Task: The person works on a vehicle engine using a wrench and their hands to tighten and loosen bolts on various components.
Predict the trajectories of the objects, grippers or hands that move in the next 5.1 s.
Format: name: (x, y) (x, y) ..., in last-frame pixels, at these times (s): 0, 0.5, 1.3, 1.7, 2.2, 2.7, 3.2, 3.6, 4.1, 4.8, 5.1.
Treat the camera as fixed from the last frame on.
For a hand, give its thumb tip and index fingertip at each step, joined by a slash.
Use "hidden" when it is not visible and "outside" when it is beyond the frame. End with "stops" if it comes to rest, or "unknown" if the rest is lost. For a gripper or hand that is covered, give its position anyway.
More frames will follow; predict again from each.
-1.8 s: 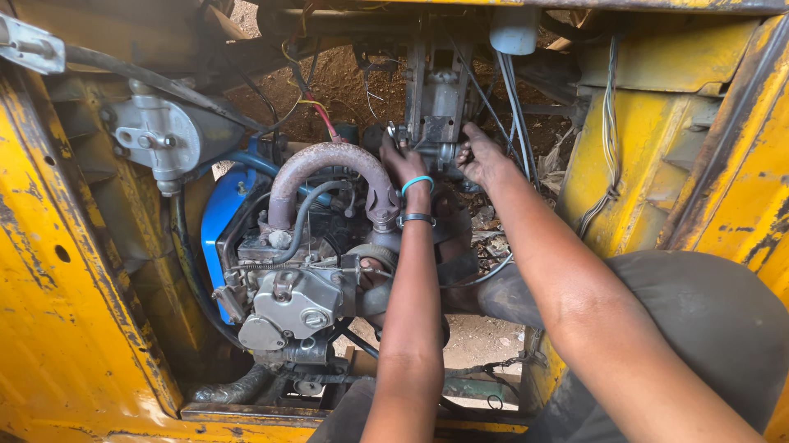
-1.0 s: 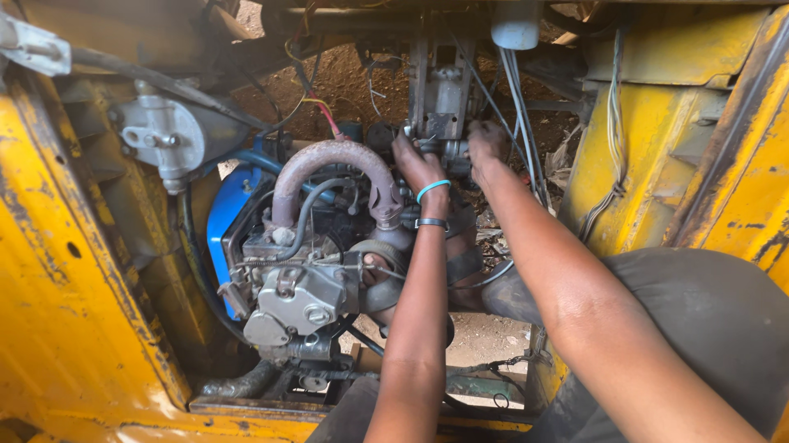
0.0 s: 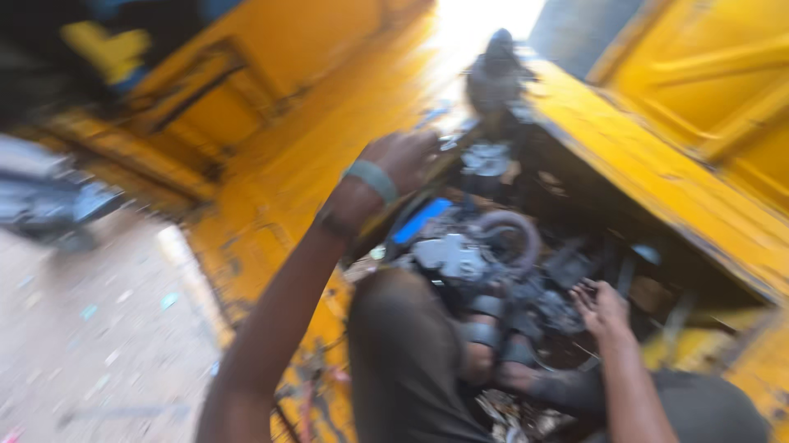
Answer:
long offset ring wrench: outside outside outside outside outside outside outside outside (669, 330) (671, 328) (660, 272)
short open-ended wrench: hidden hidden (451, 170) (636, 229) (528, 210) (413, 190) (342, 213) stops
left hand: (425, 166)/(428, 157) (322, 372)/(321, 366) (458, 188)/(472, 169) (627, 226)/(626, 221) (611, 195)/(609, 189) (410, 196)/(407, 190) (337, 223)/(335, 218) (340, 225)/(331, 217) (352, 240)/(340, 220) (353, 238)/(338, 216) (367, 198)/(365, 185)
right hand: (595, 283)/(587, 280) (394, 139)/(398, 134) outside outside outside outside outside outside/(786, 435) (677, 381)/(688, 361) (679, 367)/(692, 357) (668, 286)/(682, 278)

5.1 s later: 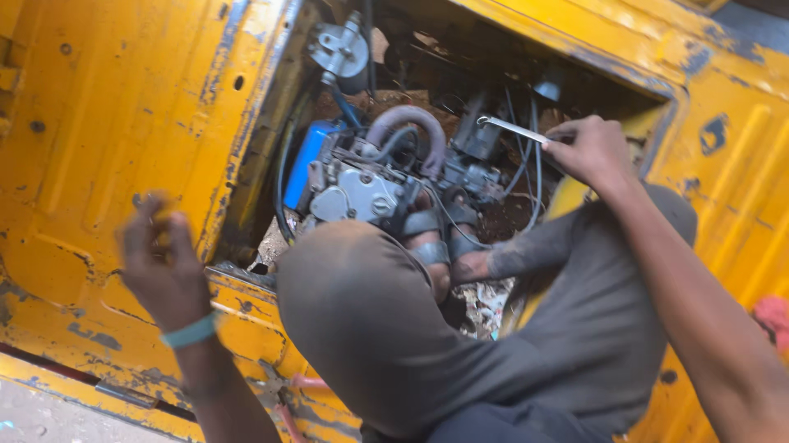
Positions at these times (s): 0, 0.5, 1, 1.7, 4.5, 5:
long offset ring wrench: (528, 134) (482, 94) hidden hidden (460, 90) (453, 66)
left hand: (184, 227)/(166, 206) (305, 244)/(302, 220) (346, 248)/(331, 233) (321, 125)/(330, 121) (467, 79)/(467, 83) (465, 52)/(466, 74)
right hand: (546, 149)/(552, 135) (495, 101)/(502, 95) (473, 118)/(475, 121) (462, 121)/(470, 121) (609, 19)/(616, 11) unknown

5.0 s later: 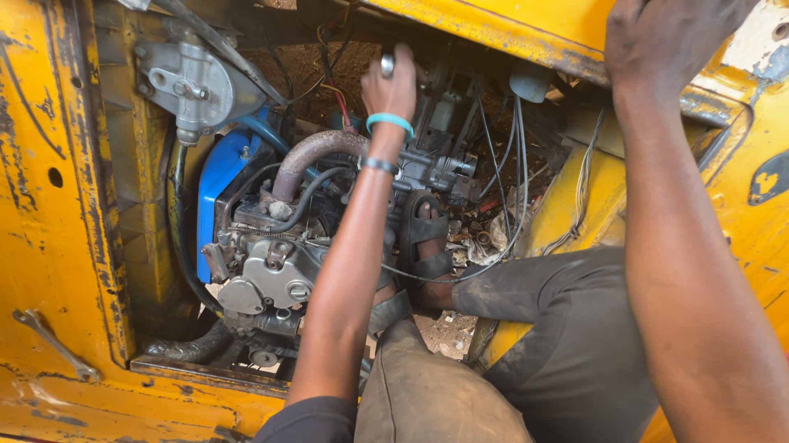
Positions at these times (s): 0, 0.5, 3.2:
long offset ring wrench: (388, 66) (412, 60) hidden
left hand: (404, 48)/(412, 74) (425, 43)/(421, 55) (432, 47)/(430, 56)

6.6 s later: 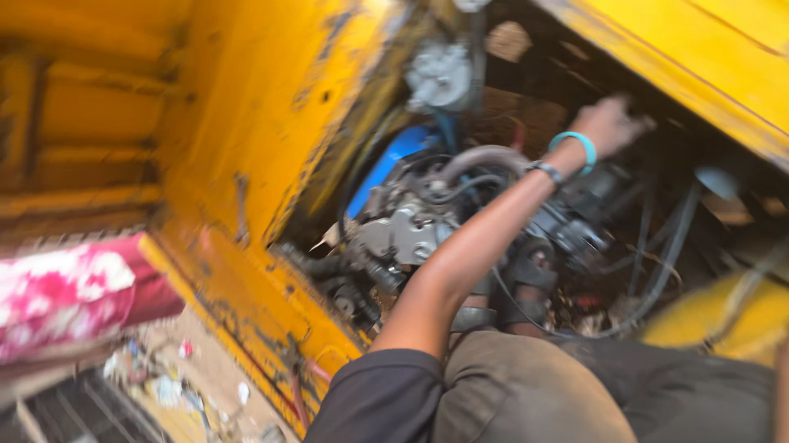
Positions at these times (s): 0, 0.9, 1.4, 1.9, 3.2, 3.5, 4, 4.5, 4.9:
long offset ring wrench: hidden (429, 187) (231, 249) (240, 253) hidden hidden (659, 86) (654, 92) (669, 84)
short open-ended wrench: (242, 209) (242, 209) (242, 209) (242, 209) (670, 169) (755, 118) (632, 211) (635, 203) (637, 198)
left hand: (657, 127)/(639, 114) (458, 178)/(459, 172) (273, 198)/(249, 178) (259, 195)/(241, 184) (672, 222)/(671, 197) (749, 148)/(740, 147) (635, 48)/(620, 75) (643, 64)/(618, 94) (638, 57)/(618, 91)

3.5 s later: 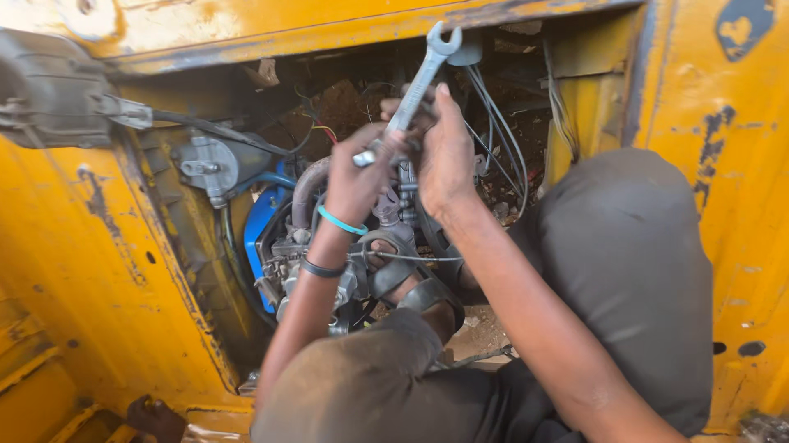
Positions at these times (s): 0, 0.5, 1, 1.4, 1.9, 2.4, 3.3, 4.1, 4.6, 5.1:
long offset ring wrench: hidden (349, 128) (359, 124) (361, 112) (361, 104) (354, 106) (371, 122) (377, 118) (387, 128) (379, 125)
short open-ended wrench: (408, 101) (445, 167) (453, 150) (459, 140) hidden hidden hidden hidden hidden hidden
left hand: (401, 146)/(404, 142) (312, 124)/(323, 144) (335, 116)/(343, 144) (327, 116)/(340, 143) (324, 111)/(337, 140) (326, 112)/(339, 141) (348, 131)/(360, 157) (373, 131)/(389, 153) (386, 158)/(381, 150) (377, 155)/(376, 152)
right hand: (441, 96)/(419, 95) (447, 171)/(442, 168) (464, 140)/(462, 135) (457, 136)/(466, 131) (469, 110)/(465, 115) (470, 118)/(465, 123) (448, 115)/(448, 127) stops

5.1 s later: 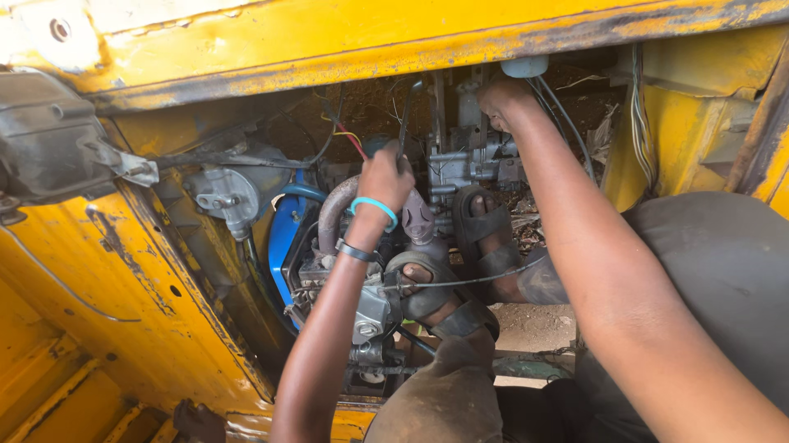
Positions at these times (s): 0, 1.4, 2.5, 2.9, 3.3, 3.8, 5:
long offset ring wrench: (406, 121) (426, 125) (423, 134) (429, 125) (425, 129) (429, 111) (388, 130)
left hand: (405, 160)/(403, 153) (442, 183)/(420, 159) (438, 187)/(434, 181) (438, 175)/(426, 169) (454, 176)/(436, 169) (424, 154)/(420, 145) (380, 144)/(386, 140)
right hand: (487, 93)/(489, 96) (492, 95)/(491, 96) (489, 95)/(489, 80) (494, 96)/(494, 83) (499, 94)/(499, 84) (503, 93)/(502, 86) (512, 108)/(512, 111)

